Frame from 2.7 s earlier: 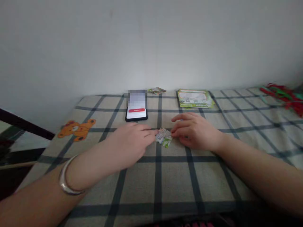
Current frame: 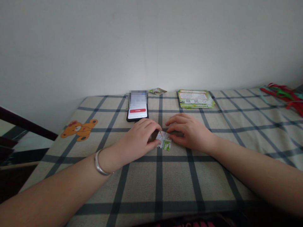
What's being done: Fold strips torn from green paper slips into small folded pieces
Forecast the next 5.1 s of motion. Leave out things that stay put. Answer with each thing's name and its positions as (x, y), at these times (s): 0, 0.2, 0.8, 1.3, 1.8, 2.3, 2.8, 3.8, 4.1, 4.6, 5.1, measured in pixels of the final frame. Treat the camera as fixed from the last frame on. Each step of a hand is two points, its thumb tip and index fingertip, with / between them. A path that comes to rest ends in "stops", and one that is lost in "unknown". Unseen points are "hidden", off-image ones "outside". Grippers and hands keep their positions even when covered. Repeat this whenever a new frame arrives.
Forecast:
green and white folded paper piece: (164, 141) (163, 143) (165, 131) (164, 134) (164, 136) (167, 139) (167, 136) (167, 139) (166, 139) (166, 139) (165, 137)
left hand: (160, 140)/(160, 132) (160, 137)/(159, 135) (157, 130)/(158, 132) (158, 137)/(159, 137) (158, 140)/(158, 140) (159, 140)/(159, 140) (158, 141)/(160, 138) (161, 143)/(161, 139) (159, 141)/(161, 137) (159, 140)/(159, 140) (159, 138)/(157, 140)
right hand: (170, 137)/(168, 135) (170, 138)/(170, 137) (172, 132)/(172, 132) (172, 141)/(170, 141) (173, 142)/(164, 135) (174, 145)/(164, 136) (172, 141)/(169, 132) (178, 141)/(168, 136) (176, 140)/(170, 137) (175, 142)/(174, 140) (174, 140)/(178, 141)

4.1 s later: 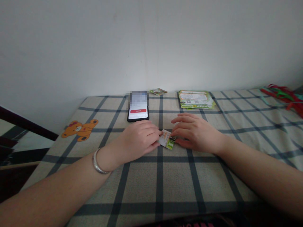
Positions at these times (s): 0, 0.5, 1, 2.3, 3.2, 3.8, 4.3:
green and white folded paper piece: (167, 139) (166, 139) (165, 137) stops
left hand: (159, 142)/(162, 138) (160, 141)/(160, 140) (159, 139)/(158, 141) (159, 135)/(155, 137) (162, 138)/(164, 137) (162, 140)/(163, 135) (163, 141)/(163, 132)
right hand: (176, 140)/(171, 137) (175, 142)/(175, 141) (175, 140)/(178, 141) (170, 132)/(175, 136) (170, 133)/(168, 135) (169, 137)/(168, 137) (170, 137)/(167, 137)

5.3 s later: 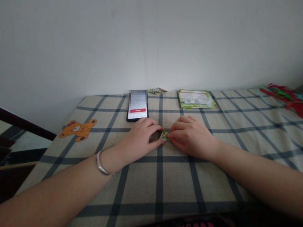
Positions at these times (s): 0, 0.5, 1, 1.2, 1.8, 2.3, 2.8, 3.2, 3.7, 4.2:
left hand: (164, 141)/(163, 130) (162, 143)/(164, 143) (163, 143)/(164, 142) (163, 143)/(163, 142) (161, 143)/(161, 144) (158, 144)/(159, 145) (158, 145)/(157, 149) (156, 145)/(159, 147) (160, 143)/(160, 142) (162, 143)/(159, 139)
right hand: (170, 138)/(169, 139) (171, 138)/(168, 140) (172, 142)/(171, 142) (171, 142)/(171, 143) (174, 140)/(171, 141) (177, 139)/(175, 140) (181, 138)/(176, 140) (183, 139)/(177, 140) (173, 138)/(175, 137) (171, 137)/(170, 136)

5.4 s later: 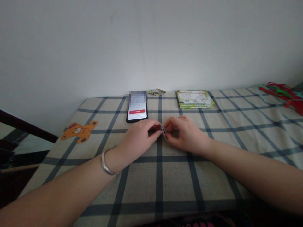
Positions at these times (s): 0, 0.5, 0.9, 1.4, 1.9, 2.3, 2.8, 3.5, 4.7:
green and white folded paper piece: (164, 131) (163, 129) (164, 132) (164, 137) (165, 138) (166, 138) (165, 137) stops
left hand: (161, 131)/(162, 128) (163, 132)/(163, 130) (161, 133)/(162, 130) (159, 136)/(165, 133) (161, 139)/(166, 137) (163, 139)/(167, 138) (161, 139)/(166, 139) (158, 138)/(163, 137) (160, 140)/(161, 134)
right hand: (168, 135)/(165, 129) (167, 135)/(164, 129) (168, 135)/(165, 129) (170, 135)/(167, 135) (170, 135)/(167, 138) (171, 137)/(166, 139) (171, 145)/(166, 144) (170, 148)/(171, 148) (167, 144)/(169, 135)

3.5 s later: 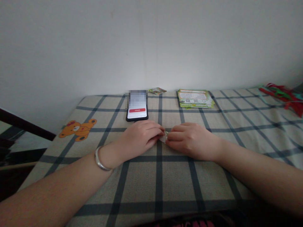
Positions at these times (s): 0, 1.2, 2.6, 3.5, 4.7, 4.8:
right hand: (171, 148)/(172, 147) (167, 144)/(169, 134) (165, 138)/(166, 139) (168, 135)/(169, 137) stops

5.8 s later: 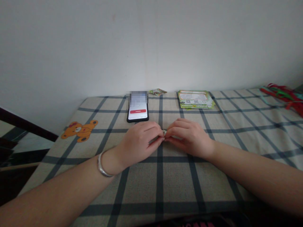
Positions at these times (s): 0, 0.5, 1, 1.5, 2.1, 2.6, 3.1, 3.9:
green and white folded paper piece: (164, 133) (165, 131) (164, 129) (164, 127) (164, 126) stops
left hand: (162, 137)/(162, 139) (162, 137)/(163, 139) (160, 135)/(163, 136) (157, 133)/(161, 134) (158, 131)/(162, 132) (158, 131)/(162, 132) (158, 128)/(161, 132) (156, 129)/(158, 119)
right hand: (167, 140)/(167, 139) (168, 138)/(167, 139) (171, 137)/(170, 137) (174, 134)/(171, 134) (172, 134)/(169, 133) (170, 132)/(169, 132) (170, 129)/(171, 125) (172, 129)/(170, 125)

